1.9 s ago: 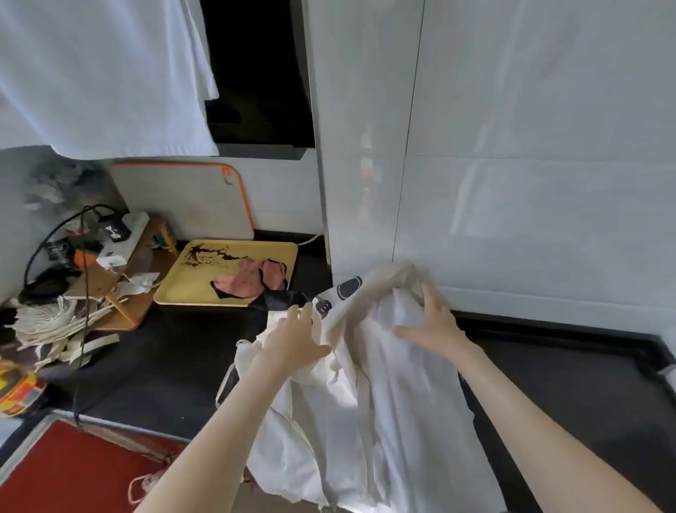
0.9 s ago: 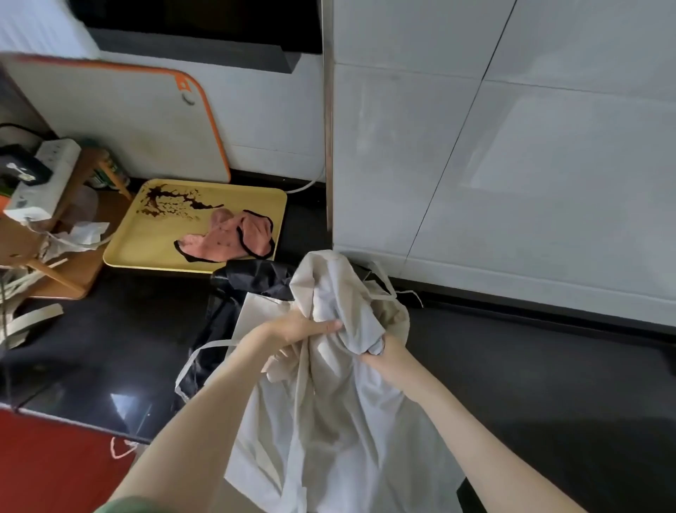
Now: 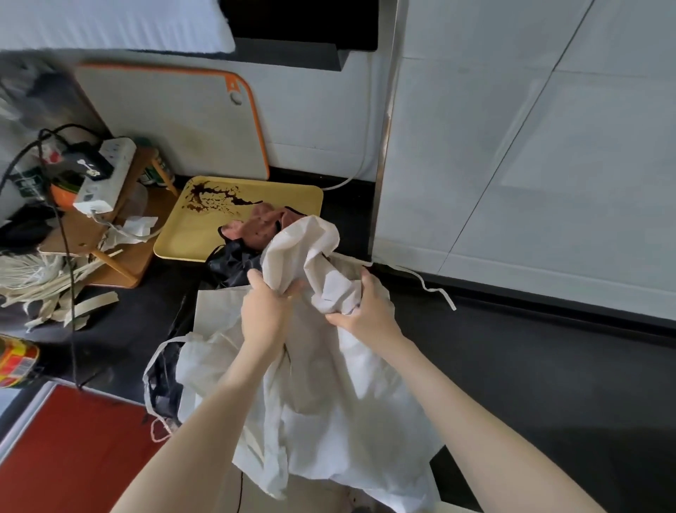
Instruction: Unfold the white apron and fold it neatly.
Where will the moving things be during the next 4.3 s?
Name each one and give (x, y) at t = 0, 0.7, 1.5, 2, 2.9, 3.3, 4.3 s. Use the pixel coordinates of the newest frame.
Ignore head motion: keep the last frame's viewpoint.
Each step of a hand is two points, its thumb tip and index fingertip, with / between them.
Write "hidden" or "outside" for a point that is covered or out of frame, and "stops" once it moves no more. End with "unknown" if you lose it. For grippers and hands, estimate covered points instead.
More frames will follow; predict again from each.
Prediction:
white apron with cooking print: (322, 365) (412, 385) outside outside outside outside outside
left hand: (297, 279)/(270, 282) (457, 290)/(444, 292) outside outside outside outside outside
right hand: (326, 314)/(360, 274) (493, 311)/(499, 343) unknown

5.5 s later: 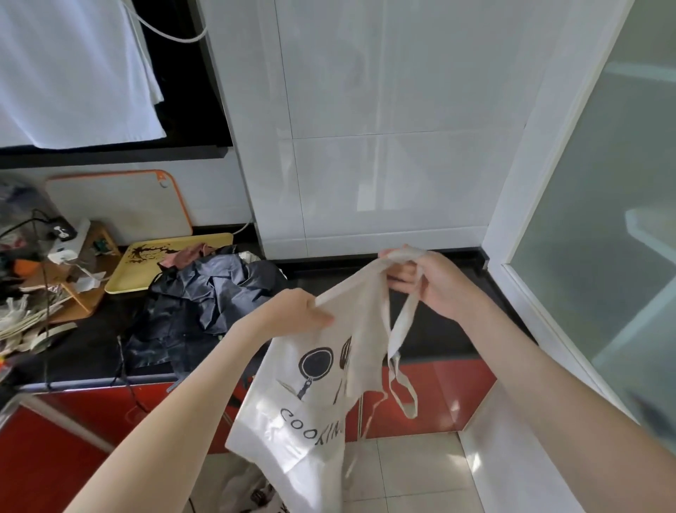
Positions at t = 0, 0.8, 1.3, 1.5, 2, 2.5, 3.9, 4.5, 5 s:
white apron with cooking print: (322, 381) (339, 349) (343, 363) (369, 335) (400, 332) (386, 345) (241, 268) (366, 272) (389, 268)
left hand: (328, 314)/(305, 317) (329, 243)/(341, 257) (295, 268)/(293, 278) (285, 239)/(283, 270) (310, 255)/(317, 271) (309, 274)/(317, 288) (172, 172)/(176, 197) (376, 214)/(382, 208) (365, 177)/(366, 189)
right hand: (393, 257)/(377, 257) (357, 314)/(386, 288) (401, 269)/(399, 269) (456, 201)/(451, 208) (495, 232)/(483, 247) (464, 258)/(454, 268) (295, 130)/(288, 123) (376, 157)/(377, 153) (398, 148)/(392, 148)

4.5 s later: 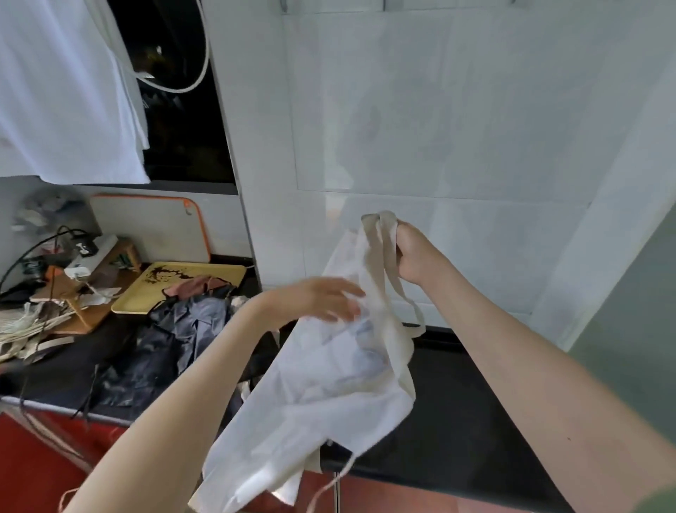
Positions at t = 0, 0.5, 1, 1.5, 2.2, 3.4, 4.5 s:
white apron with cooking print: (327, 376) (362, 372) (330, 370) (322, 378) (353, 370) (361, 389) (361, 388)
left hand: (352, 304)/(363, 296) (354, 251)/(356, 264) (327, 232)/(330, 243) (312, 247)/(320, 246) (288, 265)/(263, 272) (308, 310)/(330, 305) (368, 283)/(372, 256)
right hand: (370, 230)/(366, 229) (397, 223)/(392, 222) (363, 316)/(388, 277) (356, 292)/(362, 295) (441, 260)/(431, 261) (483, 244)/(461, 240) (376, 273)/(369, 276)

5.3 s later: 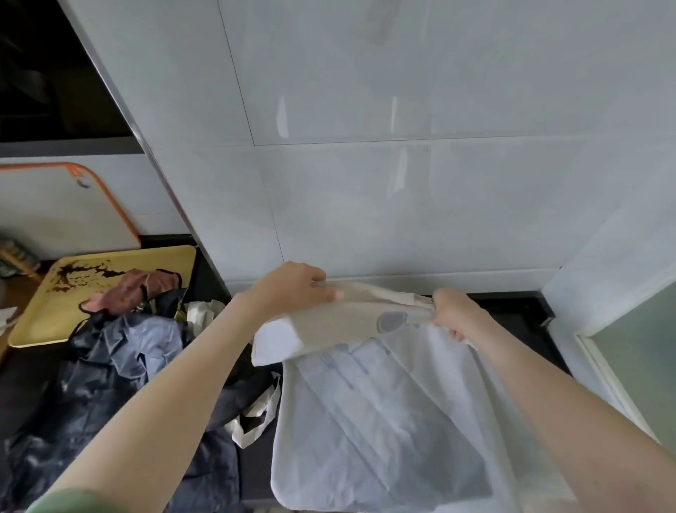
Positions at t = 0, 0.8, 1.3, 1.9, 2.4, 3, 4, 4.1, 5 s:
white apron with cooking print: (396, 407) (356, 406) (346, 400) (325, 397) (304, 404) (323, 400) (334, 416) (334, 413) (347, 408)
left hand: (340, 293)/(312, 293) (230, 320)/(224, 328) (225, 351)/(226, 348) (179, 355)/(190, 356) (113, 386)/(86, 361) (295, 386)/(292, 348) (310, 327)/(307, 319) (313, 332)/(307, 332) (310, 334)/(304, 336)
right hand: (439, 320)/(442, 318) (341, 363)/(330, 338) (291, 352)/(296, 321) (238, 348)/(244, 326) (249, 395)/(245, 350) (350, 370)/(354, 338) (432, 350)/(429, 343) (433, 349)/(432, 348) (434, 321)/(429, 313)

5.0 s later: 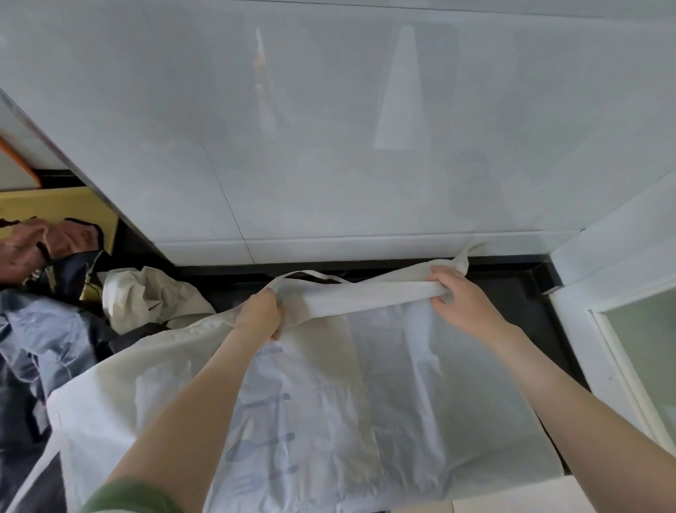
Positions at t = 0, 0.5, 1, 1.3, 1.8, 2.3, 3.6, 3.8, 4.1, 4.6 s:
white apron with cooking print: (322, 397) (320, 409) (320, 425) (341, 423) (336, 420) (371, 393) (328, 385) (313, 386) (308, 390) (309, 395)
left hand: (279, 305)/(271, 307) (267, 320)/(264, 305) (246, 370)/(263, 383) (277, 372)/(252, 387) (270, 352)/(256, 349) (245, 308)/(256, 311) (172, 291)/(178, 250) (258, 329)/(256, 306) (269, 338)/(256, 369) (273, 298)/(262, 296)
right hand: (432, 295)/(426, 284) (440, 339)/(431, 303) (443, 344)/(431, 340) (415, 368)/(442, 381) (415, 335)/(416, 336) (400, 313)/(414, 288) (309, 345)/(302, 310) (369, 326)/(365, 291) (439, 323)/(463, 306) (473, 313)/(506, 311)

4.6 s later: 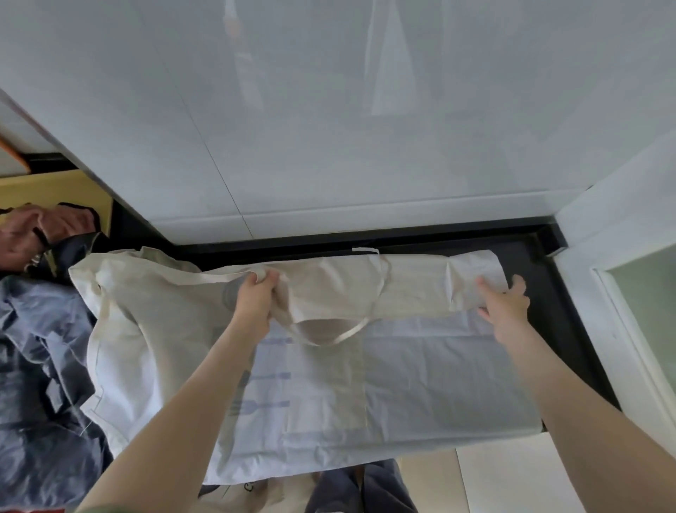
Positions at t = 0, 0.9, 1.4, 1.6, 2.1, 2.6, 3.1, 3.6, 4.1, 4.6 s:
white apron with cooking print: (317, 365) (312, 366) (312, 358) (315, 360) (309, 355) (310, 363) (319, 362) (321, 369) (330, 390) (337, 388)
left hand: (276, 272)/(264, 271) (269, 301)/(238, 270) (375, 310)/(372, 277) (374, 305)/(371, 267) (360, 318)/(355, 304) (304, 371)/(306, 366) (258, 499)/(262, 483) (275, 474)/(281, 468) (295, 489)/(311, 473) (258, 456)/(263, 457)
right hand: (477, 278)/(511, 275) (473, 281)/(486, 287) (491, 255)/(483, 258) (493, 258)/(493, 267) (479, 306)/(480, 284) (530, 391)/(550, 379) (517, 455)/(519, 429) (476, 443)/(466, 425) (460, 449)/(440, 445) (551, 427)/(547, 428)

